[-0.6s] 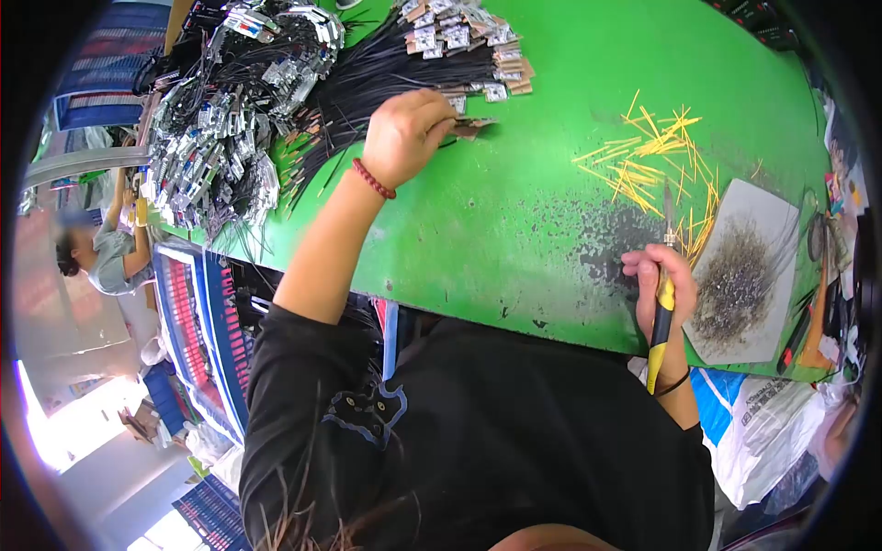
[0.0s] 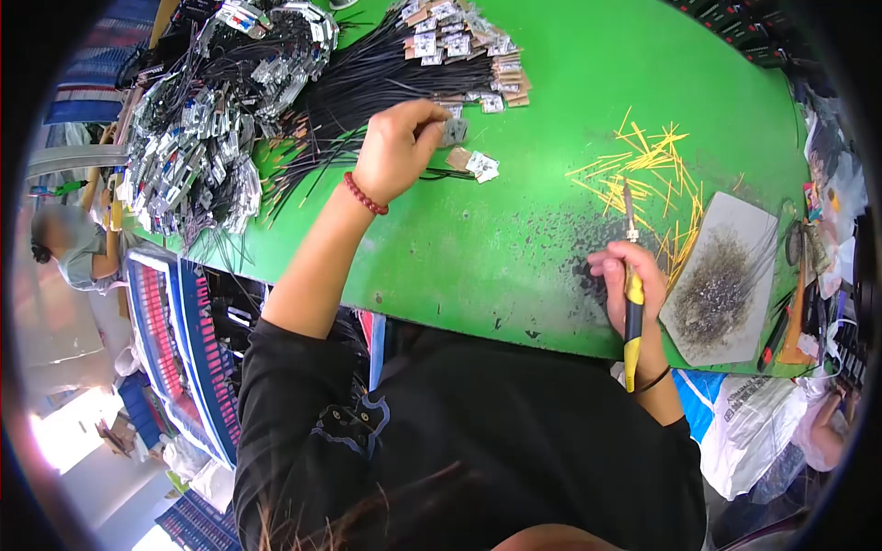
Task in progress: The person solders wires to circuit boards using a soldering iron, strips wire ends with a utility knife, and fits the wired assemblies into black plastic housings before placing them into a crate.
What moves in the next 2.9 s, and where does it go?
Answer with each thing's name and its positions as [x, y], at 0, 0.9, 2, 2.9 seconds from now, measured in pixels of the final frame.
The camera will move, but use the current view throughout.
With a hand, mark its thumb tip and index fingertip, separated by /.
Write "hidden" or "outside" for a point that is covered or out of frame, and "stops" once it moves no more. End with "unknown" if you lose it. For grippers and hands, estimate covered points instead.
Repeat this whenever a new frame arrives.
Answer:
yellow and black soldering iron: [633, 287] [620, 263] [578, 283] [744, 367]
small circuit board with black wires: [452, 132] [575, 221] [527, 264] [724, 299]
left hand: [437, 123]/[444, 114] [529, 234]/[528, 214] [530, 277]/[541, 245] [614, 269]/[635, 235]
right hand: [607, 261]/[609, 247] [588, 230]/[602, 221] [554, 278]/[546, 261] [720, 314]/[771, 310]

